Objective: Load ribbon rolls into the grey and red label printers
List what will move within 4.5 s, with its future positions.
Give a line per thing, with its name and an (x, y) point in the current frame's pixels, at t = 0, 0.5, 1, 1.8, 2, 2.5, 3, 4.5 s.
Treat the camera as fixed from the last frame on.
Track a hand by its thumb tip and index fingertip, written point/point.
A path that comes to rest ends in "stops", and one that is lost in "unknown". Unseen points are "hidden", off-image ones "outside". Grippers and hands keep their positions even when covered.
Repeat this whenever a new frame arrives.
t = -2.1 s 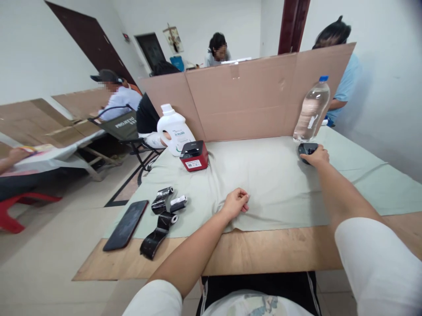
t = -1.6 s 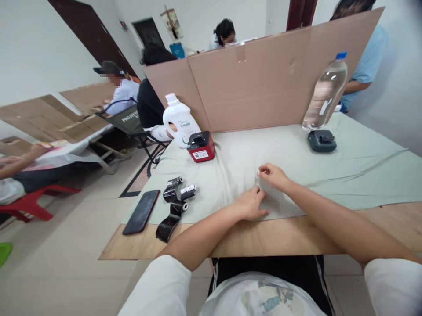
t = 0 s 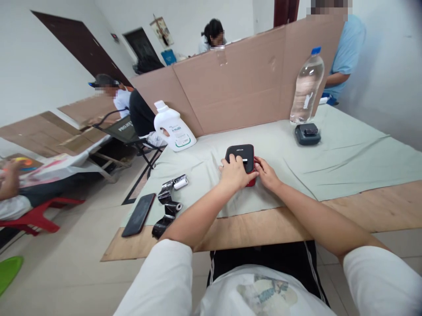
left hand: (262, 169)/(246, 161) (222, 159)/(228, 156) (228, 167)/(227, 157) (229, 170)/(230, 153) (229, 170)/(225, 150) (230, 170)/(226, 150) (231, 159)/(233, 152) (185, 179)/(186, 171)
right hand: (255, 163)/(252, 157) (256, 163)/(252, 159) (258, 165)/(255, 155) (244, 180)/(246, 173) (244, 180)/(246, 173) (244, 180)/(246, 172) (258, 167)/(255, 157) (259, 166)/(254, 159)

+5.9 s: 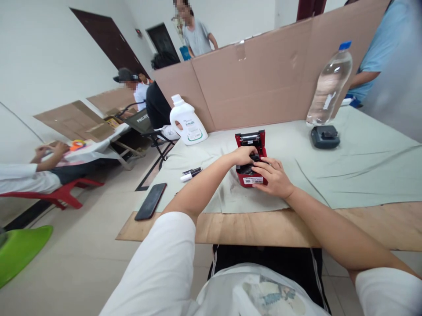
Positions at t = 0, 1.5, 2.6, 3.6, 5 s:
red and black label printer: (251, 166) (251, 165) (248, 164) (201, 144) (201, 144)
grey label printer: (325, 137) (325, 137) (325, 137) (325, 137) (267, 157)
left hand: (253, 164)/(258, 156) (244, 169)/(245, 158) (233, 159)/(235, 154) (223, 152)/(223, 148) (248, 175)/(248, 170)
right hand: (253, 183)/(251, 169) (253, 179)/(257, 159) (264, 172)/(259, 163) (258, 181)/(255, 173) (269, 162)/(273, 150)

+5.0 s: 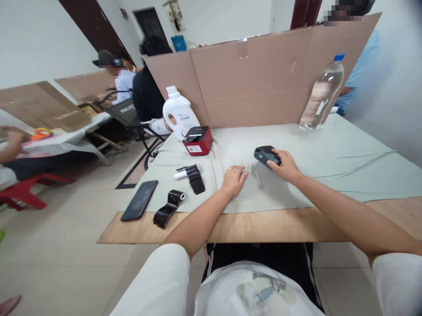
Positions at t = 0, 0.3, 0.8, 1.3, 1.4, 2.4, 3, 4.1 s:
grey label printer: (266, 156) (247, 172) (252, 177) (253, 177) (253, 177) (253, 180) (257, 184) (259, 189)
left hand: (246, 173)/(246, 169) (245, 171)/(235, 160) (247, 177)/(242, 161) (243, 176)/(243, 163) (244, 177)/(243, 162) (242, 181)/(245, 166) (244, 184)/(249, 171) (258, 184)/(258, 182)
right hand: (268, 162)/(270, 150) (244, 187)/(249, 169) (251, 184)/(261, 162) (253, 184)/(260, 162) (253, 185)/(260, 162) (264, 171)/(265, 173) (264, 168)/(268, 170) (266, 167)/(267, 167)

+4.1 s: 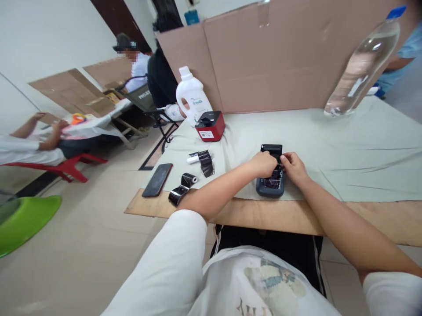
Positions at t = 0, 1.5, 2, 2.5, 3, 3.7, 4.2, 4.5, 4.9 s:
grey label printer: (270, 177) (269, 175) (270, 177) (267, 178) (269, 179) (268, 180) (268, 183) (266, 181) (257, 170)
white roll with short black ribbon: (193, 158) (195, 157) (262, 183) (273, 171) (271, 172) hidden hidden hidden hidden
dark purple-black ribbon roll: (273, 173) (202, 186) stops
left hand: (269, 173)/(269, 171) (195, 162)/(196, 156) (262, 185)/(269, 178) (273, 170)/(275, 168) (272, 174)/(276, 171) (270, 177)/(264, 157) (268, 172)/(266, 162) (268, 172)/(265, 159) (258, 161)/(248, 157)
right hand: (279, 156)/(281, 156) (278, 157)/(279, 157) (279, 156)/(278, 157) (278, 157)/(278, 156) (277, 158)/(276, 153) (272, 168)/(272, 166) (270, 173)/(269, 165) (269, 171)/(269, 161) (254, 190)/(261, 158)

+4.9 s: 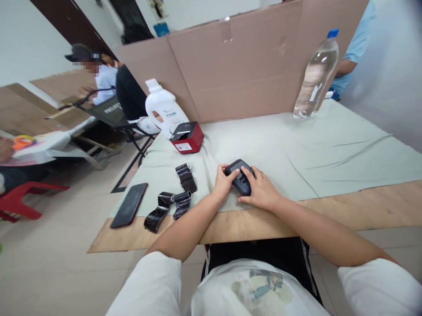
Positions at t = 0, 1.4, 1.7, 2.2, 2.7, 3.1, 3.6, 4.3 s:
red and black label printer: (187, 138) (187, 138) (187, 138) (187, 138) (187, 138) (190, 138) (206, 135) (247, 167)
grey label printer: (240, 177) (306, 127) stops
left hand: (238, 169)/(228, 166) (234, 168)/(232, 168) (231, 165)/(230, 167) (232, 166)/(231, 168) (236, 168)/(236, 166) (195, 128)/(181, 125) (211, 130)/(198, 126) (251, 183)/(246, 171)
right hand: (238, 200)/(241, 166) (290, 163)/(299, 154) (291, 163)/(300, 157) (292, 163)/(300, 157) (293, 163)/(300, 158) (293, 164)/(299, 160) (289, 164)/(293, 159) (266, 166)/(261, 153)

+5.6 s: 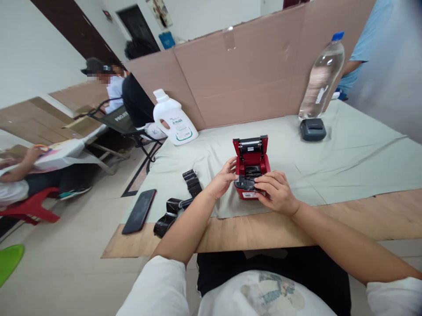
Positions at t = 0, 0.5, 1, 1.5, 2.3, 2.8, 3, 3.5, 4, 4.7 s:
black ribbon roll: (252, 172) (254, 170) (212, 180) (171, 200) (175, 197) (182, 192) stops
black ribbon roll: (193, 183) (193, 183) (193, 183) (193, 183) (229, 198) (255, 169) (254, 170) (253, 171) hidden hidden
left hand: (237, 177)/(239, 156) (254, 175)/(258, 171) (210, 172)/(215, 161) (179, 188)/(177, 183) (231, 195)/(241, 181) (253, 173)/(259, 166) (255, 170)/(260, 166) (244, 154)/(245, 146) (244, 182)/(245, 168) (229, 167)/(232, 164)
right hand: (258, 192)/(254, 188) (280, 169)/(273, 167) (280, 165)/(274, 165) (275, 168)/(271, 167) (272, 172)/(270, 167) (264, 191)/(259, 183) (263, 190)/(257, 184) (262, 191)/(255, 187) (255, 194)/(258, 170) (273, 175)/(269, 162)

